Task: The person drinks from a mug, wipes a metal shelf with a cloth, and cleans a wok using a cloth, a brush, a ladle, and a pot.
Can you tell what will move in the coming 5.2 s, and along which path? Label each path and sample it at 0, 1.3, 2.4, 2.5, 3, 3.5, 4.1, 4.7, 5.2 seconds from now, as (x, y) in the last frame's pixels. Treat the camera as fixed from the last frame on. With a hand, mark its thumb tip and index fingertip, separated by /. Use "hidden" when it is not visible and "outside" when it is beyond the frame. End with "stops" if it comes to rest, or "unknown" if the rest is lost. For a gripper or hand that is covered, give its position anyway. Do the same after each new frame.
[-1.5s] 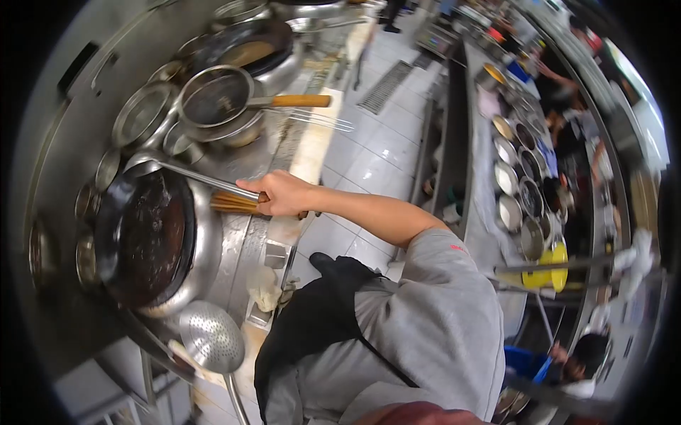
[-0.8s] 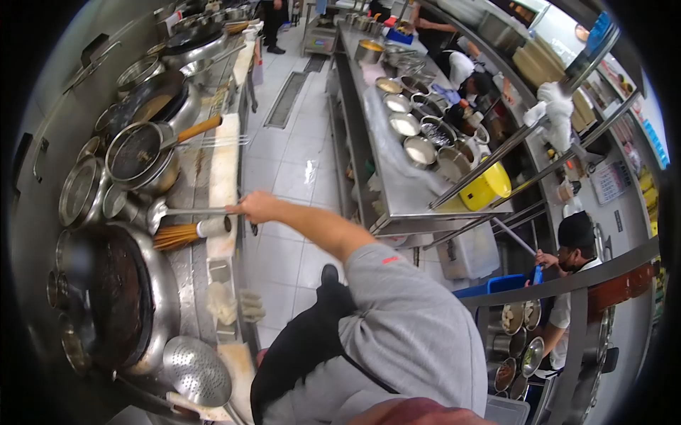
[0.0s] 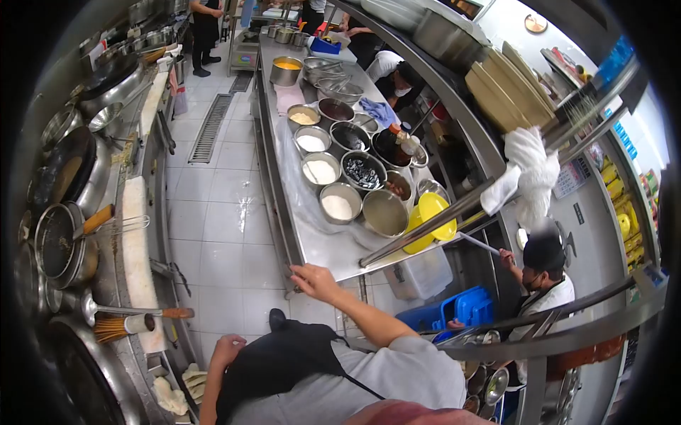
left hand: (242, 345)/(243, 343) (182, 308)/(186, 305) (243, 268)/(261, 263) (257, 295)/(273, 290) (275, 352)/(280, 349) (300, 389)/(303, 384) outside outside outside
right hand: (295, 279)/(295, 268) (270, 209)/(271, 203) (274, 235)/(281, 237) (276, 266)/(283, 271) (369, 403)/(367, 407) (369, 412)/(366, 415) (369, 417)/(369, 419) (362, 411)/(362, 412) (362, 416)/(368, 418)

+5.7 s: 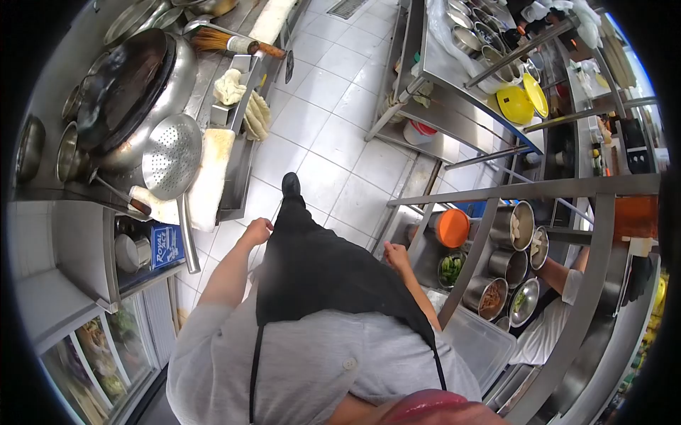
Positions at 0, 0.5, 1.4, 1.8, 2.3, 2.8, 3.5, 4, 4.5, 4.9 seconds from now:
left hand: (270, 235)/(270, 230) (288, 170)/(297, 167) (360, 25)/(369, 27) outside outside/(403, 2) outside outside outside outside outside
right hand: (385, 241)/(385, 254) (405, 131)/(399, 144) (426, 43)/(440, 41) (433, 42)/(444, 41) (433, 50)/(442, 48) (424, 25)/(436, 28) outside/(372, 3) outside outside outside

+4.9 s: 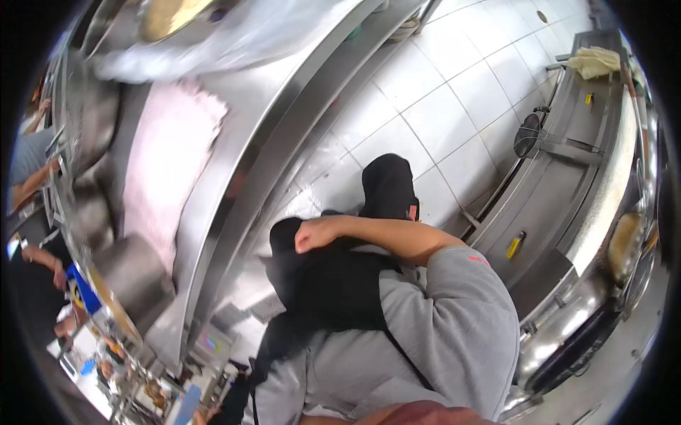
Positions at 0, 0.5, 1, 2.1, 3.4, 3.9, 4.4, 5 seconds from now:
pale yellow-green wiping cloth: hidden hidden hidden (334, 84) hidden hidden (378, 38) (348, 64)
left hand: (286, 314)/(285, 306) (227, 258)/(217, 282) (223, 243)/(206, 274) (237, 270)/(227, 284) unknown
right hand: (302, 250)/(303, 251) outside outside (338, 80)/(349, 69) unknown

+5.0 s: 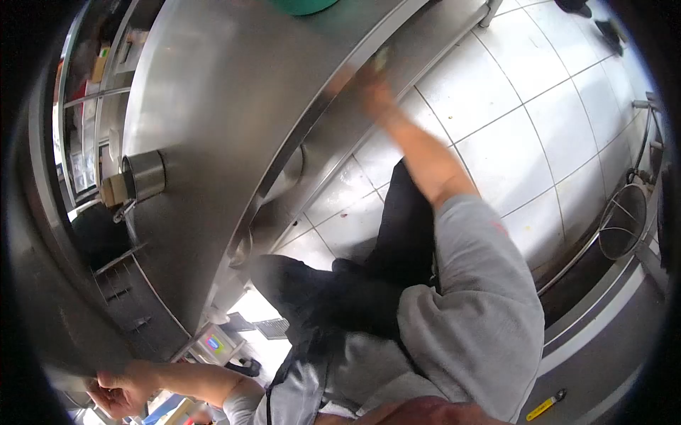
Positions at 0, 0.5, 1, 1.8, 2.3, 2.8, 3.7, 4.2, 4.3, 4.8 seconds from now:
pale yellow-green wiping cloth: (378, 62) (412, 44) outside (211, 227) (192, 291) (221, 227) (291, 198) (343, 127) (343, 121) (337, 130)
left hand: (98, 378)/(92, 386) (96, 375)/(88, 377) (98, 364)/(95, 376) (145, 399)/(133, 405) (172, 391)/(167, 396) (140, 405)/(127, 421) (114, 382)/(94, 388) (110, 388)/(94, 392) stops
right hand: (367, 89)/(362, 70) (423, 49)/(425, 44) outside (249, 235)/(222, 240) (212, 312)/(200, 309) (259, 224)/(232, 223) (279, 216)/(276, 205) (340, 139)/(333, 126) (330, 144)/(327, 134) (339, 152)/(334, 149)

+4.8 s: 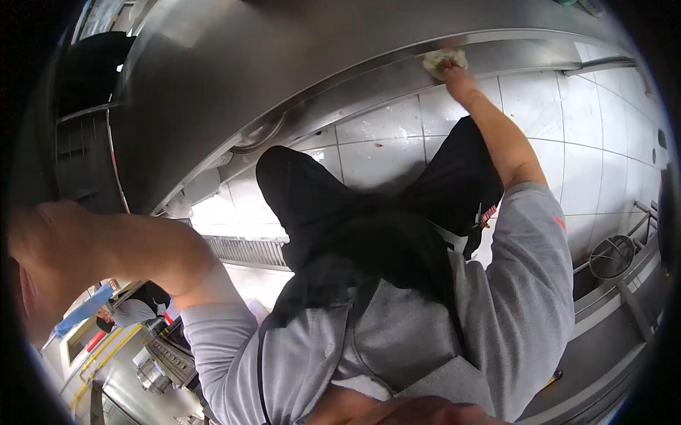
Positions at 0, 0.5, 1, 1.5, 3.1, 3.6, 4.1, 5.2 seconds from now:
pale yellow-green wiping cloth: (443, 63) (372, 92) (327, 109) (480, 51) hidden hidden (574, 60) (347, 118)
right hand: (432, 81)/(424, 77) (386, 109)/(373, 100) (345, 120)/(344, 117) (501, 34)/(501, 25) unknown

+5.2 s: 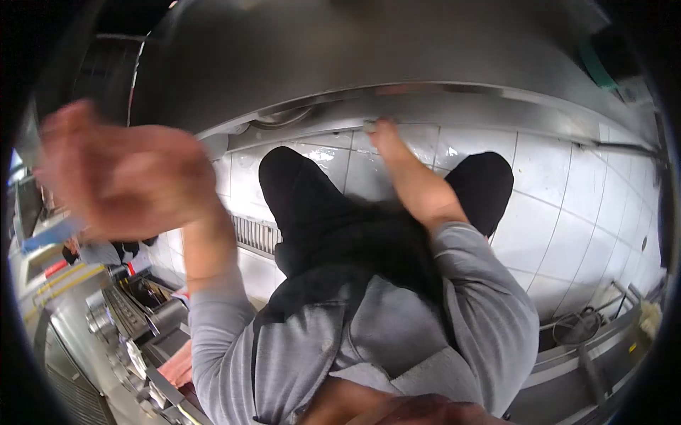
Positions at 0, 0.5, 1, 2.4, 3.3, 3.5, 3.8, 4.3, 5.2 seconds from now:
pale yellow-green wiping cloth: (370, 127) (344, 143) (283, 139) (414, 128) (279, 105) (228, 104) (547, 100) (575, 303) hidden
left hand: (145, 145)/(101, 118) (344, 136)/(345, 133) (303, 128)/(283, 135) (407, 123)/(412, 121) (209, 164)/(212, 136) (101, 219)/(90, 164) unknown
right hand: (372, 123)/(377, 123) (343, 127)/(345, 128) (382, 42)/(379, 23) (405, 39)/(408, 28) (242, 129)/(239, 120) (241, 129)/(227, 111) (525, 117)/(520, 84) (564, 286)/(562, 279) unknown

